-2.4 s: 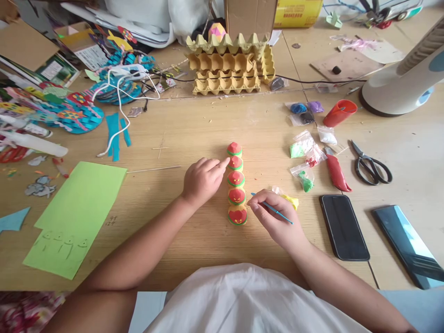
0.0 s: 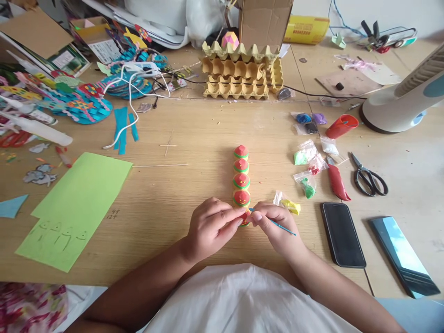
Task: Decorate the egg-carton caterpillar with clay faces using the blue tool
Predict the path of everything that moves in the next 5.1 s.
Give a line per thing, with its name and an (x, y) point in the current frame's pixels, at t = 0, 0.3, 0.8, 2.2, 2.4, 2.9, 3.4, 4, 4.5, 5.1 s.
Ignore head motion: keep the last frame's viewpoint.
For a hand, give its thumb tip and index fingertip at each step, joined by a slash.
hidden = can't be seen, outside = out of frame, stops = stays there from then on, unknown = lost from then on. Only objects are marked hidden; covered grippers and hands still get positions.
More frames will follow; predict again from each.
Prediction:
small piece of yellow clay: (249, 215) (246, 220) (247, 218) (249, 216) (247, 218) (245, 224) (246, 222) (246, 226) stops
left hand: (239, 213)/(247, 208) (242, 216)/(248, 209) (244, 218)/(249, 211) (243, 217)/(248, 211) (244, 219)/(249, 211) (245, 220)/(248, 218) (242, 220)/(248, 217) (244, 224)/(248, 221) stops
right hand: (253, 210)/(251, 225) (248, 216)/(245, 220) (248, 214)/(248, 224) (251, 212)/(249, 223) (249, 216)/(250, 226) (246, 220)/(243, 231) (248, 219)/(248, 224) (246, 223)/(246, 229) stops

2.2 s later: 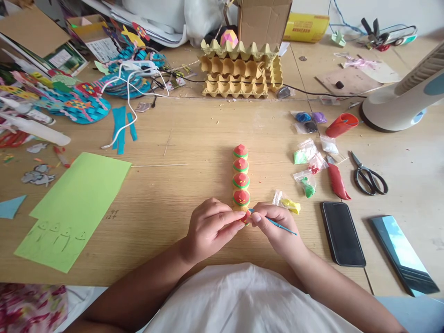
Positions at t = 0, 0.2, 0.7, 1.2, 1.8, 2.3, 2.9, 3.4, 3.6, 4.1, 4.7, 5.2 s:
small piece of yellow clay: (248, 216) (247, 217) (245, 224) (246, 222) (246, 226) stops
left hand: (242, 216)/(248, 211) (244, 218)/(249, 211) (245, 220)/(248, 218) (242, 220)/(248, 217) (244, 223)/(247, 221) (243, 223)/(247, 221) stops
right hand: (251, 212)/(249, 222) (249, 216)/(250, 226) (246, 220)/(242, 230) (247, 218)/(248, 224) (246, 222)/(246, 229) stops

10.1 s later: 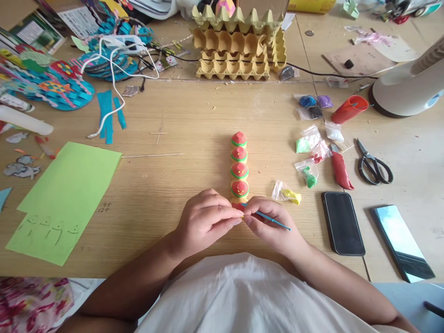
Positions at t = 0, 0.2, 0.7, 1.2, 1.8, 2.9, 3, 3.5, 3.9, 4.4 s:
blue clay sculpting tool: (266, 216) (266, 217) (266, 217) (268, 215) (267, 216) (268, 215) (269, 214) (290, 167) (262, 151) (260, 153)
small piece of yellow clay: (243, 217) (243, 217) (243, 217) (242, 215) (241, 213) (242, 213) (243, 212) (262, 159) (248, 143) (247, 146)
left hand: (241, 213)/(244, 213) (241, 213)/(244, 213) (241, 213)/(245, 213) (241, 213)/(243, 211) (238, 211)/(242, 209) (237, 208)/(237, 211) (237, 207)/(236, 210) (234, 159)/(236, 162) (239, 150)/(241, 151) (239, 149)/(240, 150)
right hand: (245, 213)/(246, 220) (245, 214)/(246, 221) (244, 214)/(245, 220) (245, 211)/(245, 215) (243, 211)/(243, 215) (245, 209)/(244, 216) (246, 208)/(246, 214) (273, 150)/(270, 156) (253, 138)/(251, 145) (251, 139)/(249, 146)

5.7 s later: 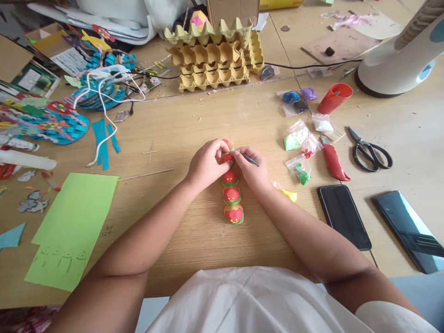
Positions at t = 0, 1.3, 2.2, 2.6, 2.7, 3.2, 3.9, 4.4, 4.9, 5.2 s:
blue clay sculpting tool: (247, 157) (248, 157) (248, 158) (248, 157) (247, 157) (254, 153) (260, 202) (258, 218) (257, 219) (269, 201)
small piece of yellow clay: (232, 153) (233, 153) (233, 153) (232, 153) (232, 153) (233, 146) (229, 205) (233, 218) (231, 223) (244, 199)
left hand: (230, 157)/(229, 149) (223, 158)/(226, 155) (221, 157)/(229, 156) (223, 160)/(231, 158) (221, 158)/(231, 155) (212, 168)/(218, 161) (223, 201)/(232, 193) (231, 213)/(235, 212) (227, 215)/(235, 216) (210, 204)/(215, 199)
right hand: (234, 147)/(234, 153) (234, 147)/(234, 152) (234, 148)/(235, 152) (234, 147)/(234, 153) (234, 147)/(235, 153) (238, 140)/(239, 147) (235, 196)/(236, 200) (230, 219)/(230, 220) (231, 222)/(233, 218) (250, 196)/(253, 205)

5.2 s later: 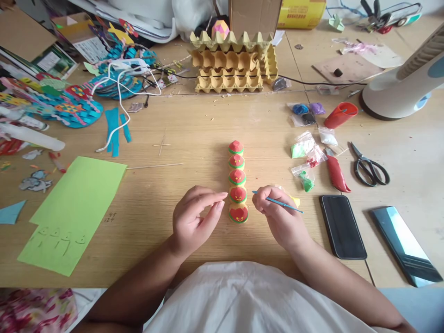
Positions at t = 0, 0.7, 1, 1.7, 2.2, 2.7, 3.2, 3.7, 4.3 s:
blue clay sculpting tool: (277, 202) (269, 209) (269, 214) (263, 218) stops
small piece of yellow clay: (253, 198) (242, 204) (245, 207) (242, 213) (240, 216) stops
left hand: (221, 199)/(229, 194) (231, 205)/(241, 202) (236, 209)/(243, 204) (239, 209)/(242, 210) (238, 210)/(242, 208) (237, 213)/(242, 214) (237, 212)/(243, 212) (238, 218)/(244, 213) (239, 218)/(243, 213)
right hand: (260, 195)/(262, 205) (248, 203)/(248, 205) (249, 201)/(247, 217) (245, 209)/(242, 221) (242, 213)/(243, 216) (245, 215)/(244, 217) (242, 219)/(243, 218) stops

